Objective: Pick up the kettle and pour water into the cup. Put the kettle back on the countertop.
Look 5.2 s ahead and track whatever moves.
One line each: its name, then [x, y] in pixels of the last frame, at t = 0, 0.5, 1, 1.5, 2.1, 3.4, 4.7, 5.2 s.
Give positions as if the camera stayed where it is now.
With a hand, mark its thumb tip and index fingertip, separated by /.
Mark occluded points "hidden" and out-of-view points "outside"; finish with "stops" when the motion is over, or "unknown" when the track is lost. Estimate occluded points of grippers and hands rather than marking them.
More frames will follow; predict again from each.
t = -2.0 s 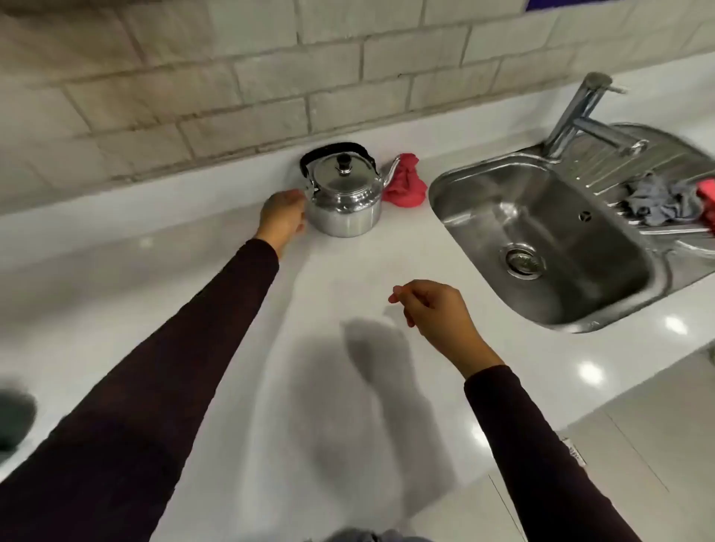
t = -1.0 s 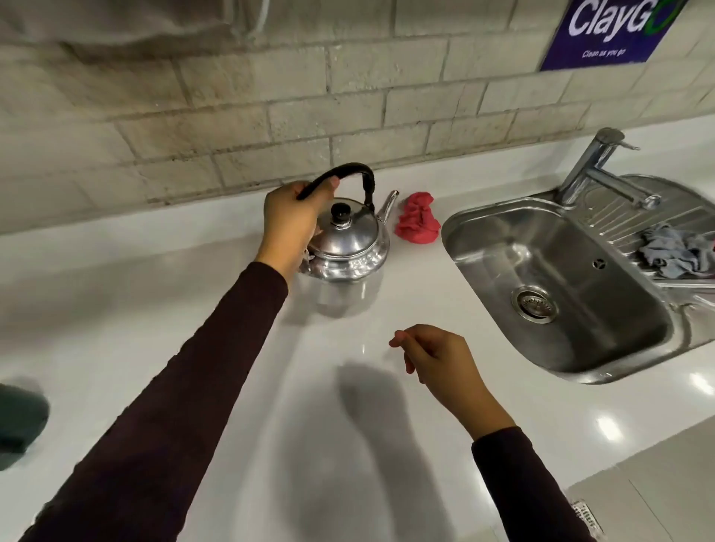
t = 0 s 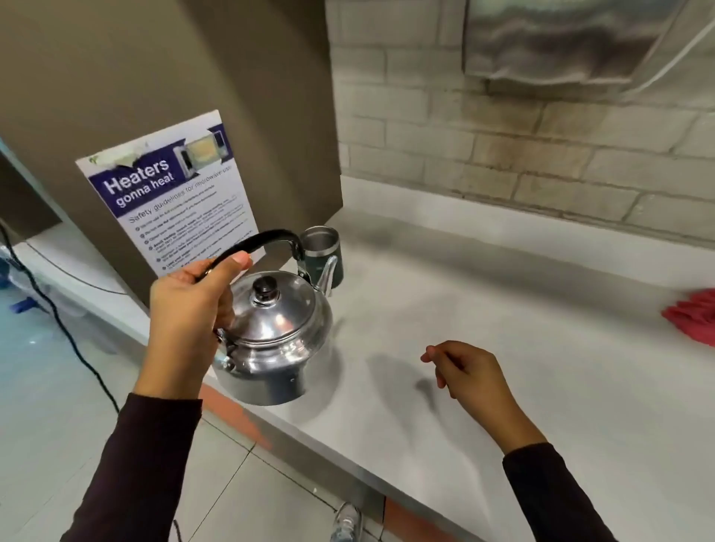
silver kettle with black handle: [273, 333] [232, 283] [239, 270] [238, 263] [235, 258] [245, 266] [528, 312] [619, 280]
left hand: [242, 255]/[249, 266] [233, 209]/[230, 223] [248, 191]/[250, 202] [259, 181]/[255, 196] [266, 173]/[258, 186] [234, 203]/[234, 214] [541, 252]/[537, 264] [645, 226]/[640, 234]
right hand: [431, 347]/[422, 364] [397, 303]/[388, 316] [399, 291]/[391, 304] [393, 285]/[385, 299] [390, 285]/[384, 298] [380, 285]/[373, 299] [631, 368]/[614, 378] [701, 353]/[691, 363]

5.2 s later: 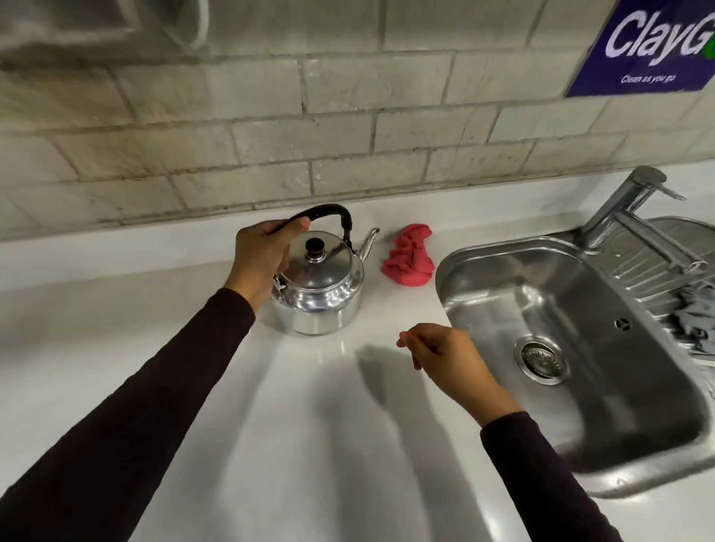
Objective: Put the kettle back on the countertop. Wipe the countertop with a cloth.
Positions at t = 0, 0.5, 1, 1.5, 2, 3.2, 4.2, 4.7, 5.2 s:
silver kettle with black handle: [318, 282] [344, 262] [339, 265] [345, 257] stops
red cloth: [409, 257] [409, 257] [409, 257] [407, 246] [328, 363] outside outside outside outside
left hand: [308, 218]/[307, 231] [333, 199]/[336, 210] [305, 218]/[308, 218] [325, 323]/[347, 334] [140, 498]/[179, 500] outside outside outside outside
right hand: [403, 333]/[399, 352] [417, 324]/[412, 341] [408, 326]/[406, 341] [390, 269]/[400, 258] [304, 403]/[314, 380] outside outside outside outside

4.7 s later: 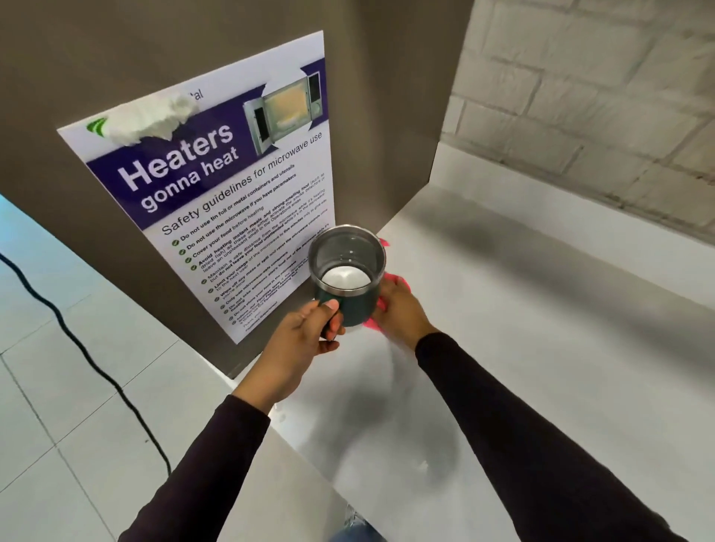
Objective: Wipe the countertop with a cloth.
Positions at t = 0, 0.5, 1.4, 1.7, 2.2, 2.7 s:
dark green metal mug: [347, 274] [371, 260] [379, 269] stops
red cloth: [388, 291] [415, 366] [493, 373] [546, 404] outside outside
left hand: [331, 299]/[330, 332] [369, 281]/[369, 304] [376, 296]/[373, 303] [470, 344]/[482, 356] outside outside
right hand: [367, 306]/[370, 304] [412, 399]/[406, 357] [491, 402]/[478, 385] [543, 403]/[541, 395] outside outside

